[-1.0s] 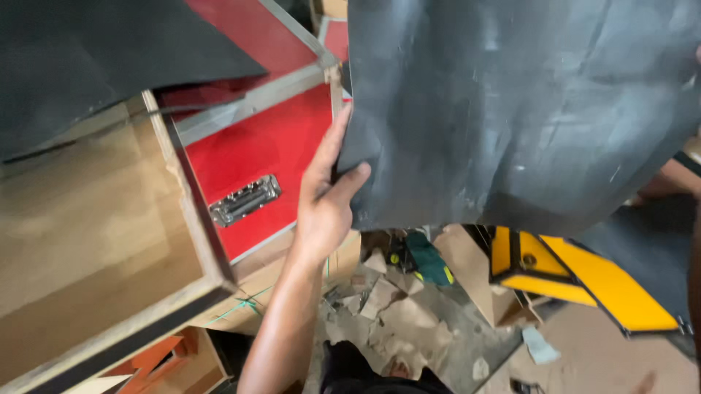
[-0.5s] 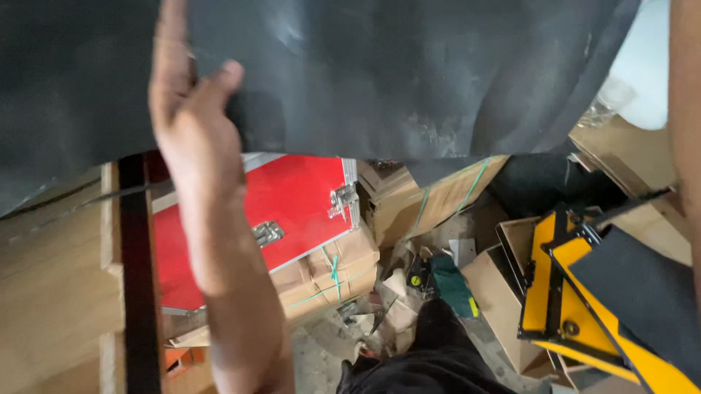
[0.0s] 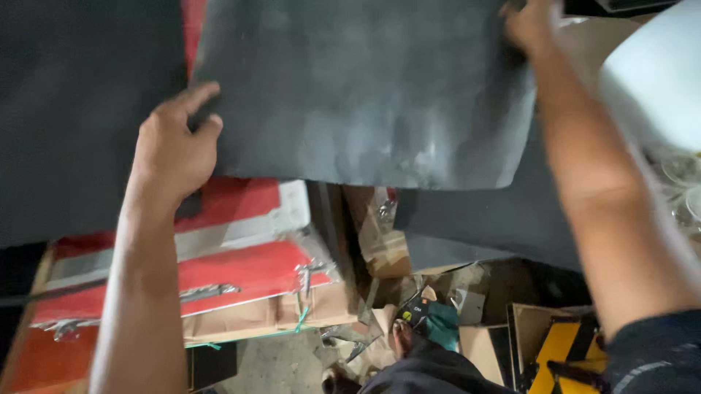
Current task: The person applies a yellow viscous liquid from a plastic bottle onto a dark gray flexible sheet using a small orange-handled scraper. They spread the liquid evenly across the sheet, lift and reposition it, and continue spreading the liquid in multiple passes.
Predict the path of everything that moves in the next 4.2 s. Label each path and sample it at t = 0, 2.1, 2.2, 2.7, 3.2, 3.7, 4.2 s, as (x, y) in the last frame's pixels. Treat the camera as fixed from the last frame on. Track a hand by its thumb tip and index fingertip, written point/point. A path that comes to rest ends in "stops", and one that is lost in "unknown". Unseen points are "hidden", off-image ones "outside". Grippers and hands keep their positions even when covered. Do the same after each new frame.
left hand: (213, 116)/(215, 85) outside outside outside outside outside outside
right hand: (504, 4)/(517, 1) outside/(269, 381) outside outside outside outside outside

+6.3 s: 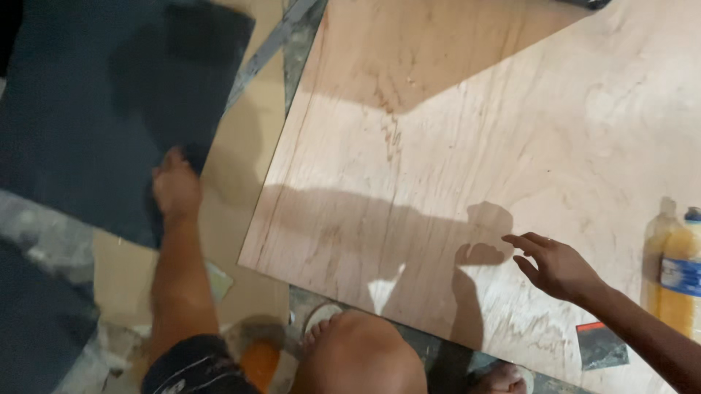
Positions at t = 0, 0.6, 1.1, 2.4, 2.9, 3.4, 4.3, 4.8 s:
dark gray flexible sheet: (118, 115) (81, 93) (145, 150) hidden outside outside outside outside
left hand: (187, 169)/(172, 152) (105, 131)/(89, 131) outside unknown
right hand: (517, 262)/(505, 239) (516, 268)/(504, 243) (511, 260)/(500, 237) (519, 227)/(526, 189) (612, 139)/(615, 102) (648, 127)/(658, 102) unknown

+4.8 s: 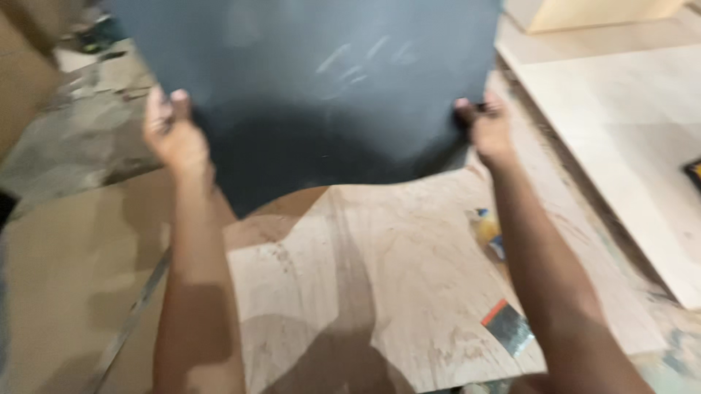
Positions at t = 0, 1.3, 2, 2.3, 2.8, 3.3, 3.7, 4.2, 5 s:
dark gray flexible sheet: (323, 82) (335, 110) (345, 103) (327, 153) (352, 119) (351, 132) (342, 141) (352, 264) (342, 287)
left hand: (176, 91)/(161, 84) (166, 92)/(166, 75) (198, 133)/(215, 132) (234, 156)/(226, 150) (221, 140)/(207, 108) (214, 120)/(196, 95) (201, 118)/(195, 91) (334, 207)/(332, 180) (271, 338)/(245, 318)
right hand: (457, 99)/(460, 85) (468, 99)/(466, 83) (481, 115)/(473, 106) (472, 121)/(466, 111) (485, 93)/(494, 70) (491, 83)/(498, 71) (470, 126)/(478, 122) (415, 346)/(411, 355) (458, 341)/(469, 319)

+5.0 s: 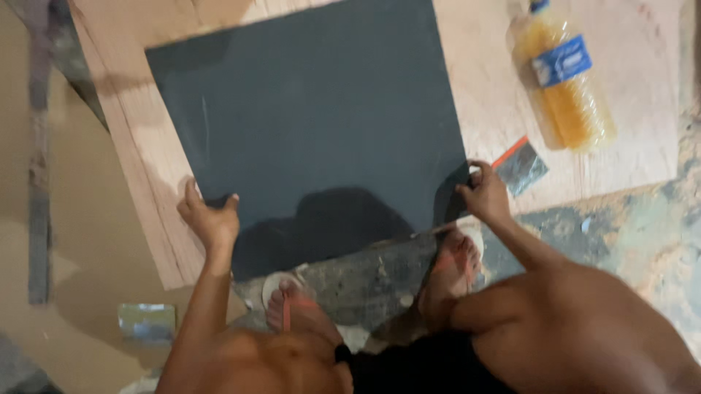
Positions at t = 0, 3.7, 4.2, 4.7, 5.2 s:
plastic bottle of yellow liquid with blue label: (564, 77) hidden hidden hidden (542, 40)
left hand: (235, 203)/(193, 184) (338, 260)/(345, 234) stops

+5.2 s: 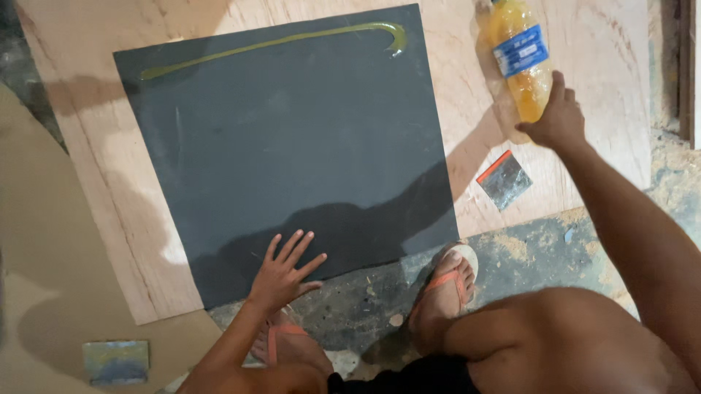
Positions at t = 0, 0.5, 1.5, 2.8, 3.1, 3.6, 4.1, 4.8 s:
small orange-handled scraper: (504, 180) (497, 188) (367, 37) (408, 28) (403, 21) (423, 113) (410, 103) (424, 150)
right hand: (518, 127)/(561, 69) (503, 196)/(483, 165) (389, 30)/(364, 31) (442, 15)/(412, 14) (425, 18)/(408, 16) (438, 112)/(422, 107) (428, 104)/(414, 103) (439, 135)/(418, 131)

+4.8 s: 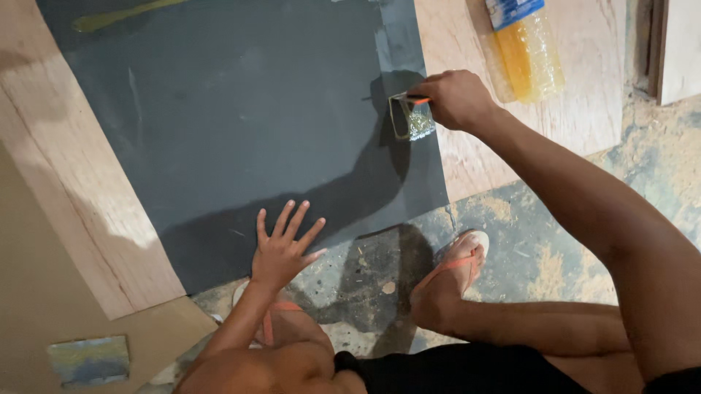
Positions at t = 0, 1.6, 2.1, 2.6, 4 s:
small orange-handled scraper: (416, 116) outside outside outside outside
right hand: (433, 99)/(410, 95) outside unknown

